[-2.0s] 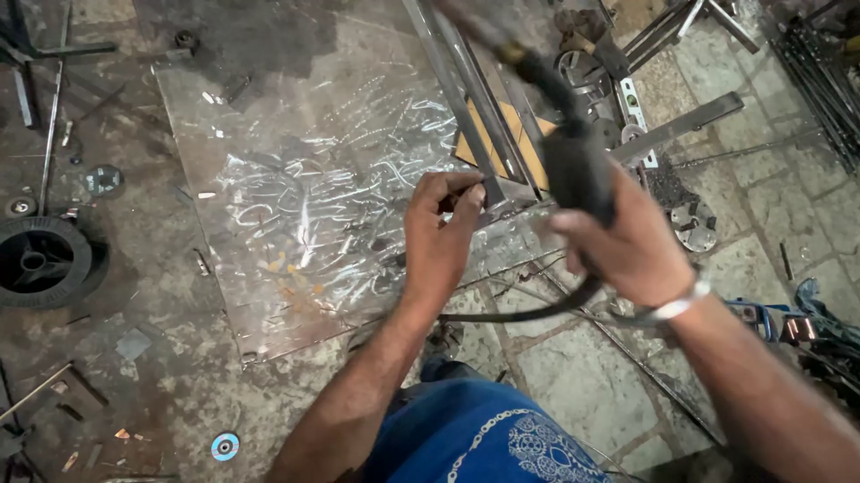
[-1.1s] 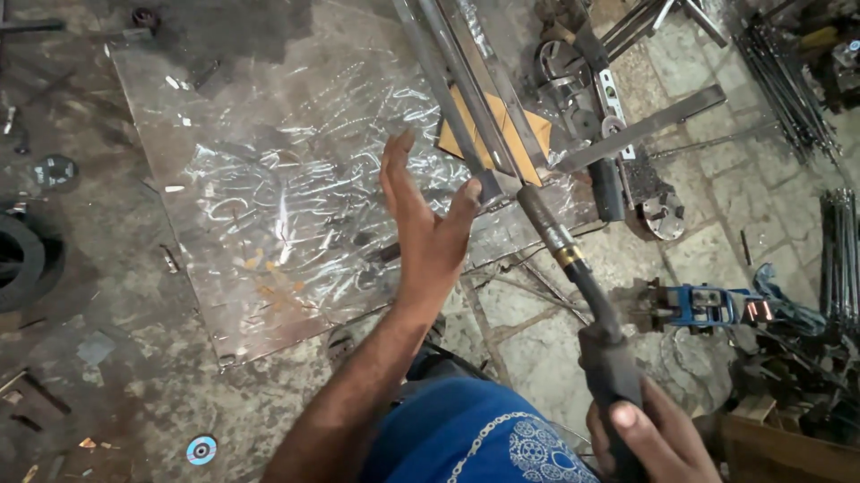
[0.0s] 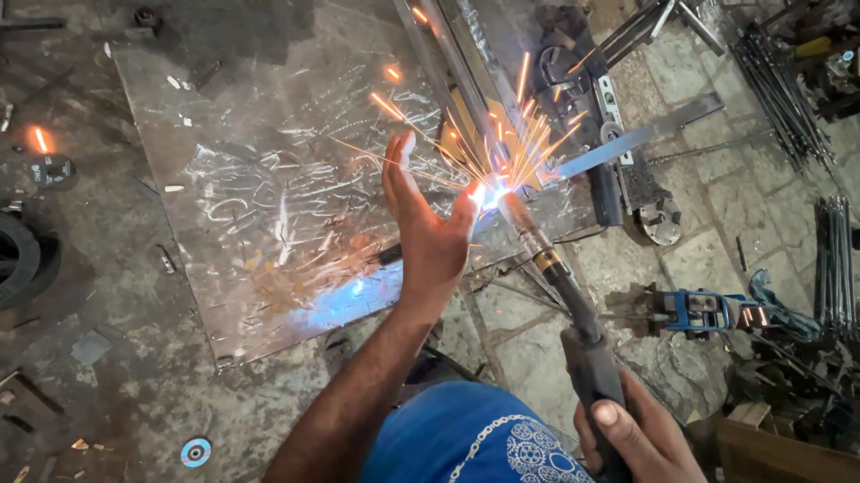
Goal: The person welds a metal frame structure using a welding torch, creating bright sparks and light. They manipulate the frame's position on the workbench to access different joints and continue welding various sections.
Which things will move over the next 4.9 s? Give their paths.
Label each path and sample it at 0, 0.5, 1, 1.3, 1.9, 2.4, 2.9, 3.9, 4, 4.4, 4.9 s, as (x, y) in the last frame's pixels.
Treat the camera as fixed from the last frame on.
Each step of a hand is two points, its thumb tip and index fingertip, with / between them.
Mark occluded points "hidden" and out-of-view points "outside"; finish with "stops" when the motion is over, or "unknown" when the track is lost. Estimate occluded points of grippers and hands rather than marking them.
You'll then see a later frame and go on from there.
black welding torch: (586, 326) (590, 327) (660, 295) (635, 311) (485, 349) (442, 347) (444, 340) (435, 338) (435, 340) (424, 322) (424, 315)
left hand: (471, 190)/(404, 132) (474, 189)/(405, 133) (458, 183)/(410, 139) (425, 226)/(413, 201) (486, 396)/(457, 366) (429, 379)/(412, 356) (422, 361)/(426, 341) (417, 360)/(426, 343) (414, 360)/(421, 338) (410, 345)/(414, 331) (406, 343)/(415, 335)
right hand: (603, 398)/(586, 365) (604, 399)/(586, 355) (674, 376)/(626, 342) (643, 388)/(595, 339) (471, 429)/(495, 397) (413, 400)/(435, 380) (410, 400)/(433, 387) (407, 388)/(423, 368) (404, 397)/(425, 380) (395, 378)/(432, 361) (392, 369)/(426, 354)

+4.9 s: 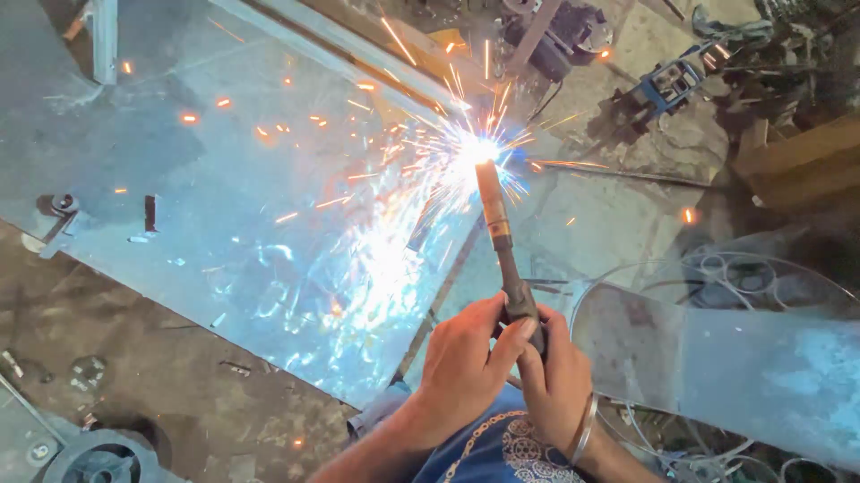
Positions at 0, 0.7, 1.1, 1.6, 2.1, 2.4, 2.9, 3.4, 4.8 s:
black welding torch: (513, 284) (518, 288) (517, 285) (520, 297) (560, 263) (567, 249) stops
left hand: (528, 325)/(524, 309) (533, 329)/(527, 316) (528, 328)/(520, 316) (536, 335)/(522, 317) (573, 357)/(545, 284) (601, 357)/(563, 278) (613, 351)/(560, 276) stops
right hand: (521, 338)/(533, 305) (526, 341)/(536, 309) (528, 337)/(538, 303) (532, 352)/(536, 319) (574, 322)/(573, 320) (583, 310)/(578, 297) (581, 302)/(576, 275) stops

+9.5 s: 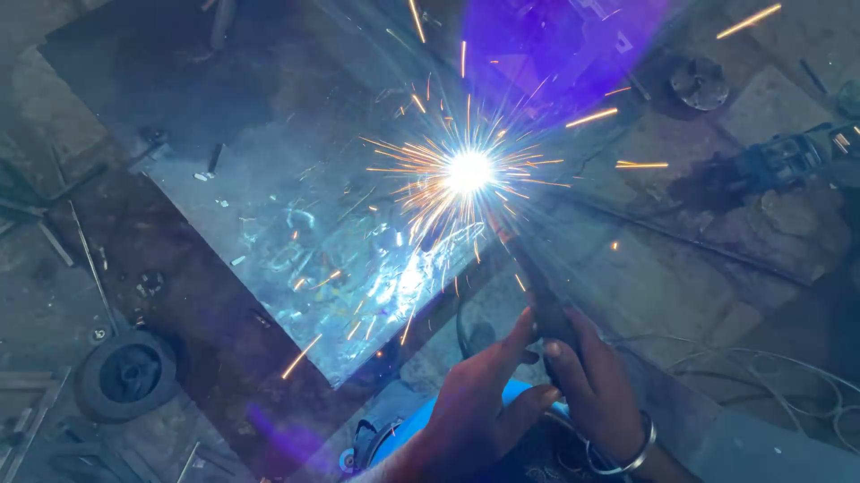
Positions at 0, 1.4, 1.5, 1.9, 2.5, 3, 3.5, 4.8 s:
black welding torch: (540, 287) (563, 277) (572, 273) (561, 210) (510, 148) (459, 142) (470, 155) (464, 162)
left hand: (550, 401)/(523, 310) (573, 405)/(552, 313) (586, 402)/(557, 310) (609, 379)/(562, 293) (562, 236)/(511, 220) (619, 194)/(508, 193) (626, 188)/(519, 181) (616, 190)/(522, 184)
right hand: (553, 347)/(556, 311) (579, 328)/(558, 313) (591, 321)/(561, 287) (603, 248)/(580, 246) (553, 162)/(539, 172) (513, 140)/(501, 157) (513, 144)/(502, 163) (507, 147)/(490, 167)

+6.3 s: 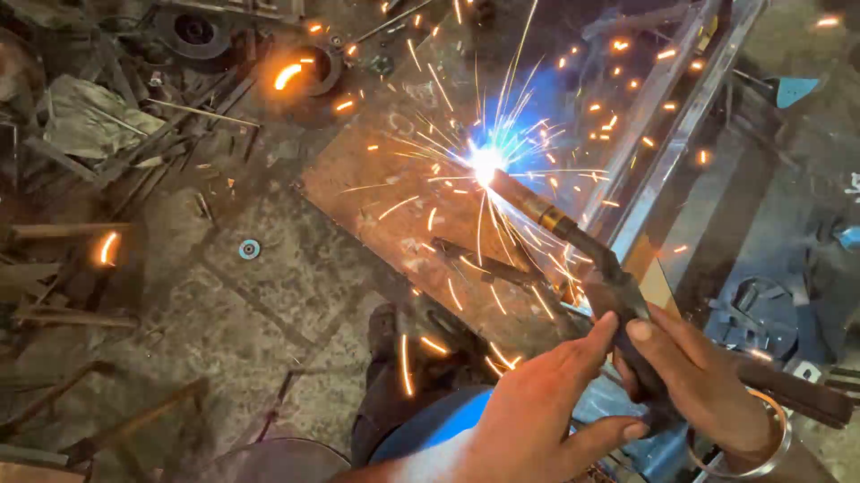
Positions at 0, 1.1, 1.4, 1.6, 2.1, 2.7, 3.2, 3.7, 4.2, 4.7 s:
black welding torch: (606, 266) (603, 271) (602, 261) (597, 266) (594, 267) (594, 265) (617, 263) (714, 375) (757, 458) outside
left hand: (633, 437)/(599, 321) (631, 446)/(598, 322) (632, 440)/(600, 316) (634, 442)/(596, 320) (631, 440)/(588, 323) (636, 442)/(593, 317) (642, 448)/(607, 321) outside/(668, 404) outside/(672, 453) outside
right hand: (639, 326)/(617, 334) (640, 335)/(616, 333) (641, 321)/(620, 334) (641, 323)/(614, 322) (630, 324)/(620, 349) (633, 323)/(624, 349) (647, 322)/(611, 326) (705, 449)/(672, 392) outside/(655, 468) outside

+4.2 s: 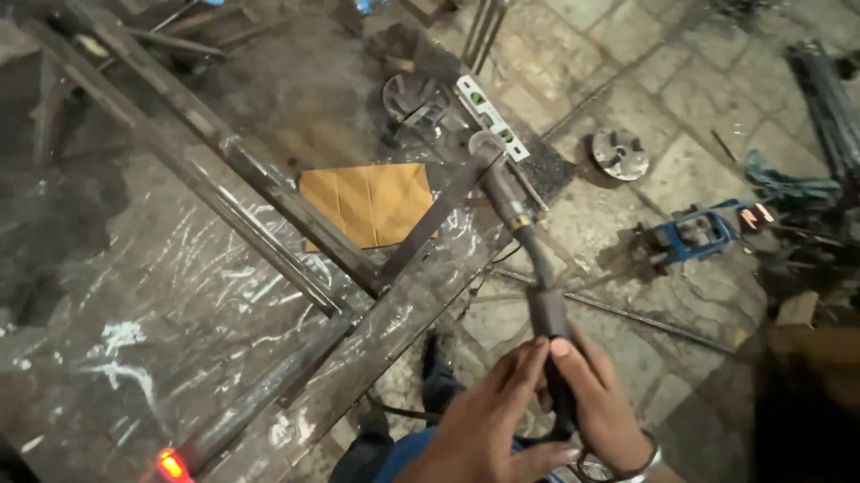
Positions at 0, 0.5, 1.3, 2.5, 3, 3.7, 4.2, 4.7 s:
black welding torch: (543, 279) (578, 283) (556, 272) (551, 273) (564, 273) stops
left hand: (565, 453)/(536, 341) (582, 459)/(562, 335) (578, 447)/(546, 326) (575, 451)/(540, 322) (579, 453)/(553, 329) (580, 456)/(547, 326) (584, 455)/(553, 325) (583, 455)/(555, 327)
right hand: (560, 347)/(536, 341) (589, 350)/(566, 349) (571, 336)/(550, 342) (567, 338)/(549, 346) (585, 341)/(563, 342) stops

